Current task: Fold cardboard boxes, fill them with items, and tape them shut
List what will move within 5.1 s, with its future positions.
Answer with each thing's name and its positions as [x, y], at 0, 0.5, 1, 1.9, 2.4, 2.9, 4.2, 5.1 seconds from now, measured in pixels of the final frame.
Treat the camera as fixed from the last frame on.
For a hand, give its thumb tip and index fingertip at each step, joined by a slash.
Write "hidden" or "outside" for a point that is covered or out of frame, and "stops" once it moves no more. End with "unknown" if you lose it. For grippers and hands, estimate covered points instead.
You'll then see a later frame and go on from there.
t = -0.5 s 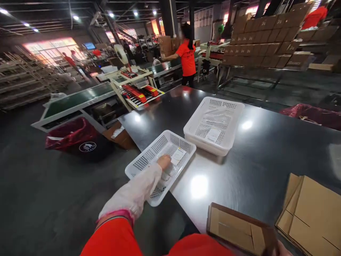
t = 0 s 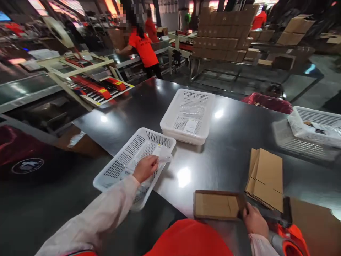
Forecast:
small brown cardboard box: [220, 206] [215, 209] [212, 211] [214, 206] [214, 210] [213, 214] hidden [200, 209]
orange tape dispenser: [290, 242] [290, 242] [290, 242] [290, 242] [253, 225] [218, 209] [185, 240] [186, 233]
item in clear plastic bag: [160, 159] [186, 183] [214, 207] hidden hidden hidden hidden hidden
right hand: [245, 206]/[241, 204] [235, 213]/[232, 212] [229, 217]/[227, 212] [228, 198]/[229, 195] unknown

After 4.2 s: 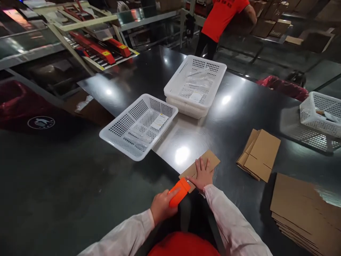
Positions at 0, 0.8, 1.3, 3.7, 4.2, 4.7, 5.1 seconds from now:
small brown cardboard box: hidden [193, 169] [193, 170] [191, 172] [203, 154] [213, 138] [213, 138]
small brown cardboard box: [262, 154] [262, 154] [262, 154] [262, 154] [262, 154] [268, 153] [256, 173]
orange tape dispenser: [178, 193] [176, 190] [204, 169] hidden [179, 202] [185, 165] [182, 142]
left hand: [172, 205]/[178, 190] [173, 202]/[178, 189] [203, 180]/[206, 169] unknown

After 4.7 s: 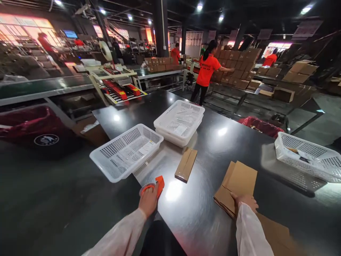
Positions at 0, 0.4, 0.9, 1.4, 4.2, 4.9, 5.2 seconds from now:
small brown cardboard box: [240, 185] [222, 204] [199, 214] [192, 221] [192, 215] hidden hidden
orange tape dispenser: [153, 189] [155, 168] stops
left hand: [152, 196]/[157, 184] [198, 186]/[196, 175] [201, 191]/[203, 179] [201, 194]/[199, 197] [201, 229]/[201, 223] unknown
right hand: [233, 189]/[246, 191] [224, 204]/[221, 203] [200, 216]/[202, 209] unknown

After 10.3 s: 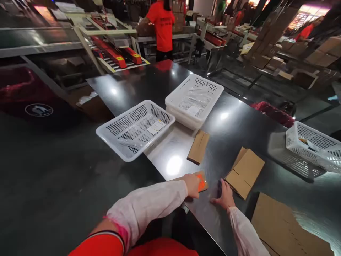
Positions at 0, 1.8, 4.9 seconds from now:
small brown cardboard box: [192, 185] [208, 136] [208, 136]
small brown cardboard box: [246, 172] [250, 170] [219, 188]
orange tape dispenser: [200, 182] [174, 172] [169, 149]
left hand: [198, 196]/[199, 183] [171, 182]/[174, 168] [194, 202]/[200, 207]
right hand: [209, 196]/[214, 175] [238, 167]/[249, 172] unknown

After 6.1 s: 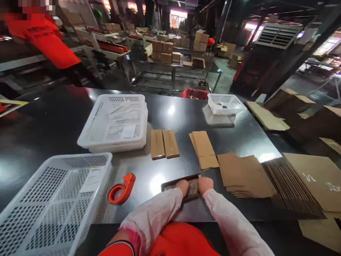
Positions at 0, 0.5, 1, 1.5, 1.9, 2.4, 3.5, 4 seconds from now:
small brown cardboard box: [182, 188] [182, 189] [182, 185] [180, 186] [178, 191] [176, 192] [173, 193] [160, 212]
orange tape dispenser: [121, 189] [121, 189] [121, 189] [121, 189] [122, 184] [156, 218] [158, 225] [142, 252]
item in clear plastic bag: [191, 188] [183, 190] [183, 182] hidden hidden hidden hidden hidden
left hand: [194, 190]/[191, 187] [181, 205]/[171, 198] [182, 194]/[179, 191] [184, 200]/[179, 181] [137, 185]/[127, 177] [155, 234]/[157, 208] outside/[156, 227] outside/[149, 242]
right hand: [201, 182]/[200, 184] [193, 185]/[195, 188] [193, 183]/[199, 174] [189, 177]/[190, 172] [188, 170]/[187, 170] [184, 170]/[184, 170] [163, 203]/[169, 183] [150, 225]/[158, 198]

